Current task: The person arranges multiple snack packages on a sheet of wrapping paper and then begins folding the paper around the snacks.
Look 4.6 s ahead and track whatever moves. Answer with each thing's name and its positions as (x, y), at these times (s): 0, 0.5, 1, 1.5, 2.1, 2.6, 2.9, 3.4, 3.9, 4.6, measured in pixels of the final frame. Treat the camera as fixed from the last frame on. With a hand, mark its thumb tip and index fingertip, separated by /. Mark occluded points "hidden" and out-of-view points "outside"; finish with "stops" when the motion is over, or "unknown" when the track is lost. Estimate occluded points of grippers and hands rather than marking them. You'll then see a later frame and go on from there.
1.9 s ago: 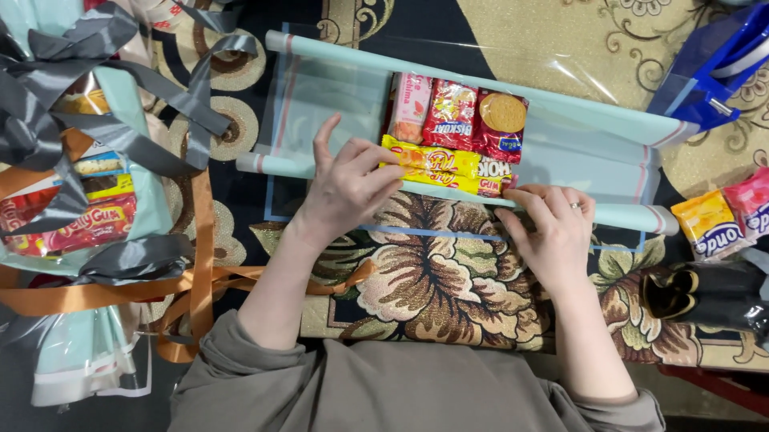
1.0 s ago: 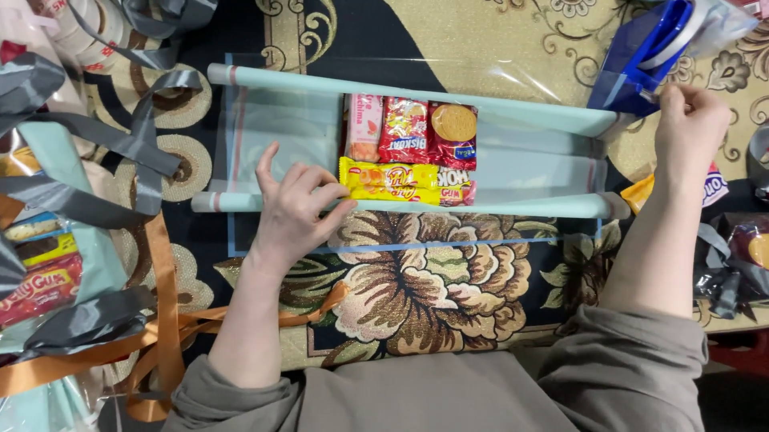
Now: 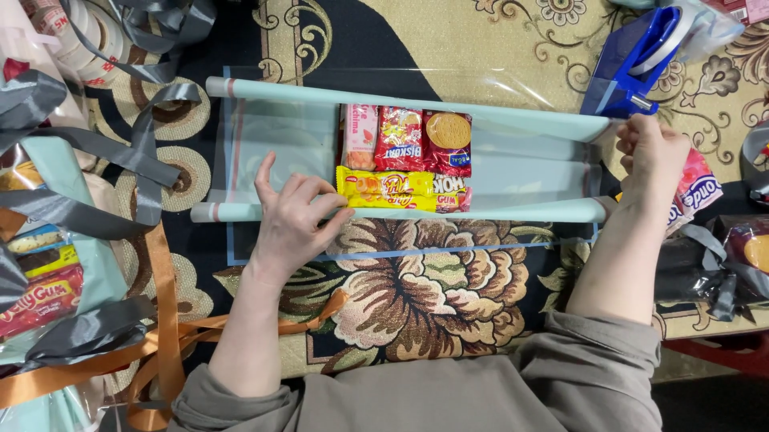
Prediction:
bundle of snack packets: (404, 158) (406, 158) (405, 155) (404, 157) (407, 150) (417, 147) (419, 148) (419, 152) (414, 154) (410, 156)
piece of clear tape: hidden hidden hidden (604, 134) (408, 204) (408, 199) (410, 200) hidden hidden hidden
left hand: (353, 209)/(340, 207) (354, 209)/(340, 205) (362, 206)/(356, 192) (364, 209)/(363, 189) (372, 193)/(378, 187) (390, 199)/(408, 185) (387, 199)/(406, 186) (378, 196)/(390, 186) (368, 188)/(368, 175) (379, 193)/(374, 170)
right hand: (632, 120)/(627, 127) (627, 122)/(623, 129) (633, 124)/(626, 133) (626, 133)/(614, 135) (412, 219)/(409, 188) (409, 205)/(417, 192) (406, 207)/(413, 199) (410, 210)/(406, 192) (401, 204)/(406, 180) (383, 202)/(387, 167)

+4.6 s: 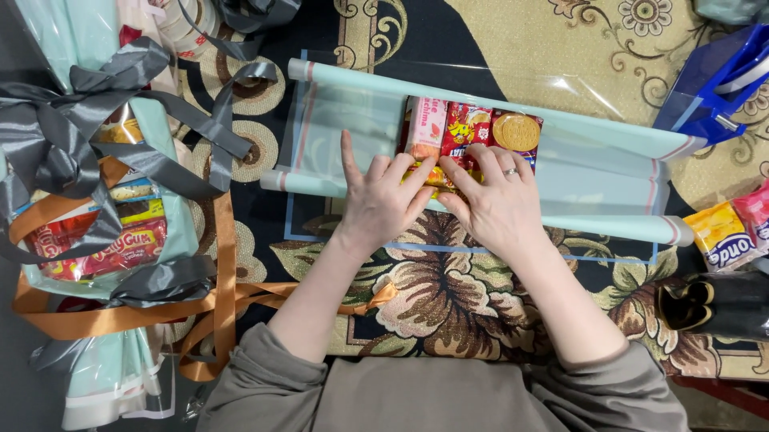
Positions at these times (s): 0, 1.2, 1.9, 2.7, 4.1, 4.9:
mint green wrapping paper: (382, 130) (387, 128) (379, 136) (382, 139) (366, 144) (367, 146)
left hand: (434, 185)/(432, 162) (439, 200)/(440, 167) (396, 204)/(393, 198) (391, 205)/(384, 202) (520, 126)/(510, 126) (519, 125)/(512, 124)
right hand: (437, 194)/(445, 159) (512, 216)/(517, 187) (514, 222)/(523, 217) (525, 232)/(531, 215) (583, 145)/(586, 128) (548, 161)/(552, 146)

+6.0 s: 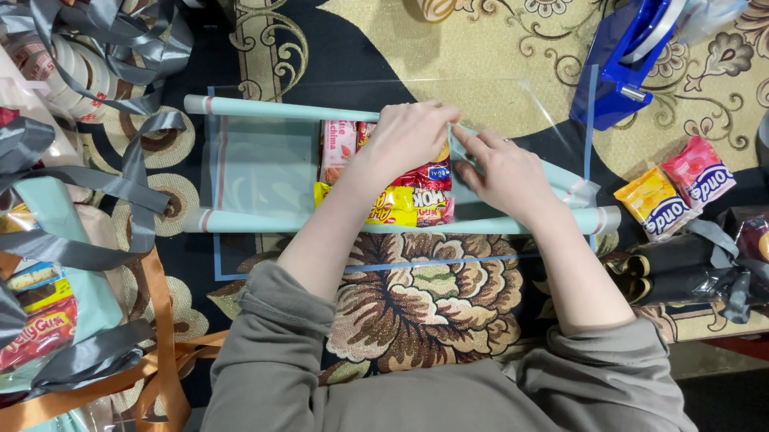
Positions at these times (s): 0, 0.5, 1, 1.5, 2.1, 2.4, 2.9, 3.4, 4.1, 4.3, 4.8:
left hand: (442, 126)/(454, 125) (445, 130)/(446, 136) (449, 133)/(450, 136) (470, 169)/(449, 149) (459, 187)/(448, 150) (461, 199)/(454, 145) (445, 194)/(456, 151) (443, 197)/(461, 154) (442, 197)/(457, 159) (439, 196)/(455, 157) (452, 200)/(459, 151)
right hand: (462, 164)/(455, 130) (470, 152)/(457, 139) (455, 136)/(456, 127) (469, 235)/(458, 203) (460, 201)/(471, 189) (452, 197)/(465, 200) (463, 228)/(461, 188) (539, 190)/(548, 174) (477, 185)/(510, 151) (521, 182)/(556, 155) (461, 181)/(460, 151)

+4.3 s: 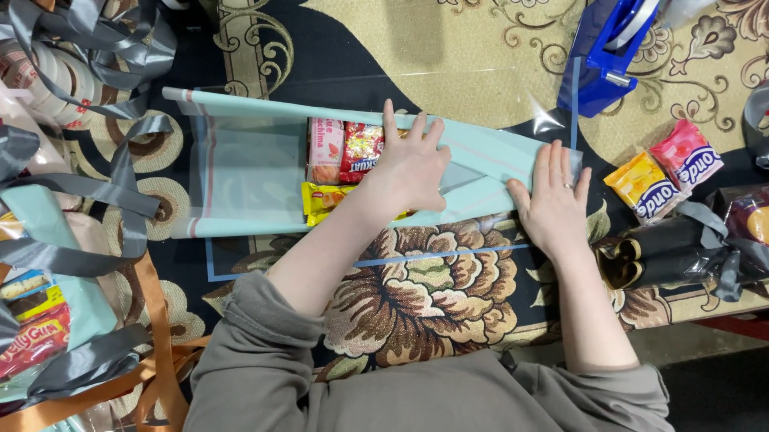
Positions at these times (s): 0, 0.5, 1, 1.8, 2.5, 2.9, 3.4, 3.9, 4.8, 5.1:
piece of clear tape: hidden hidden hidden hidden hidden (620, 80) (593, 102) (477, 144) (447, 152) hidden
left hand: (427, 195)/(443, 156) (441, 199)/(446, 150) (429, 197)/(432, 161) (444, 200)/(433, 155) (436, 198)/(433, 155) (433, 197)/(431, 156) (435, 198)/(432, 154) (426, 198)/(431, 157) (432, 200)/(434, 155) (432, 198)/(434, 154)
right hand: (509, 178)/(544, 149) (449, 180)/(447, 150) (443, 181)/(439, 156) (437, 200)/(452, 161) (617, 65)/(619, 77) (626, 78)/(646, 106) (597, 105)/(594, 121) (481, 138)/(481, 135) (436, 157)/(448, 155) (450, 165)/(448, 154)

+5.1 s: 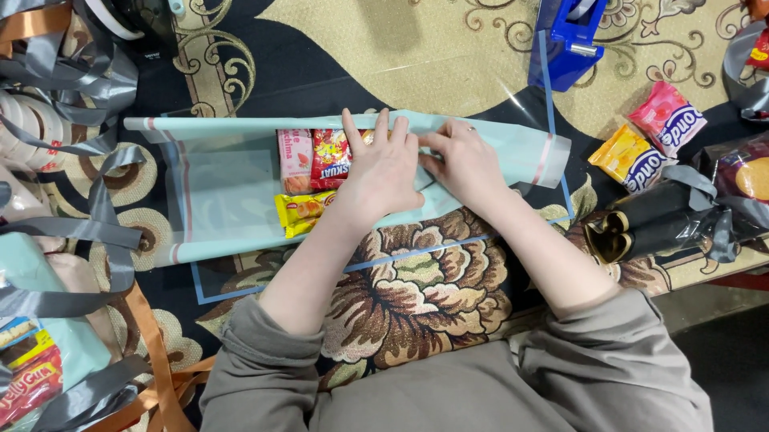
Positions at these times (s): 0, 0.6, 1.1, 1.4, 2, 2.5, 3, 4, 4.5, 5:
piece of clear tape: hidden hidden hidden (584, 36) (582, 71) (422, 184) (422, 186) (420, 188) hidden hidden
left hand: (409, 192)/(407, 149) (406, 192)/(404, 149) (412, 191)/(403, 150) (412, 192)/(402, 150) (410, 191)/(401, 151) (407, 189)/(402, 149) (410, 191)/(404, 150) (406, 190)/(404, 153) (416, 194)/(402, 156) (420, 209)/(402, 156)
right hand: (425, 157)/(421, 146) (492, 119)/(473, 103) (582, 40)/(582, 50) (587, 37)/(594, 43) (586, 75)/(584, 77) (423, 185)/(420, 182) (425, 190)/(421, 188) (423, 194)/(419, 190) (420, 199)/(419, 194) (425, 216)/(417, 209)

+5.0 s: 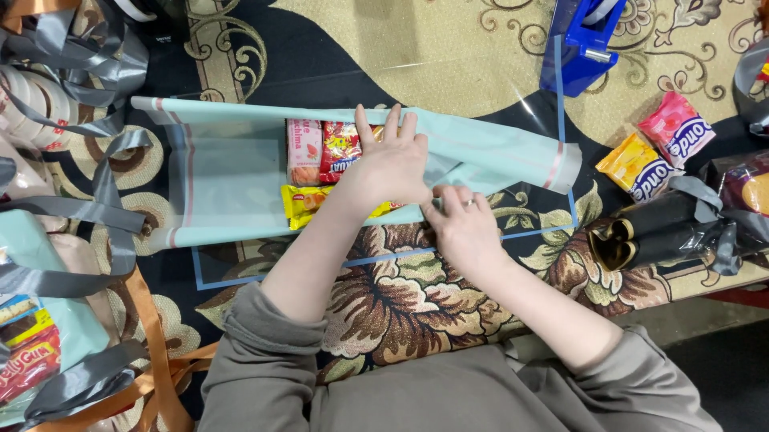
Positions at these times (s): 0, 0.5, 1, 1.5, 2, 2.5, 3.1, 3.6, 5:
left hand: (430, 204)/(413, 151) (416, 195)/(416, 149) (417, 193)/(417, 145) (418, 194)/(418, 147) (456, 209)/(450, 165) (371, 243)/(379, 239) (380, 213)/(374, 187) (383, 217)/(378, 188) (385, 219)/(377, 191)
right hand: (434, 212)/(426, 204) (443, 168)/(425, 147) (449, 168)/(429, 151) (443, 177)/(426, 170) (438, 104)/(416, 94) (405, 156)/(401, 123) (422, 164)/(417, 159) (439, 179)/(420, 166) (441, 150)/(439, 146)

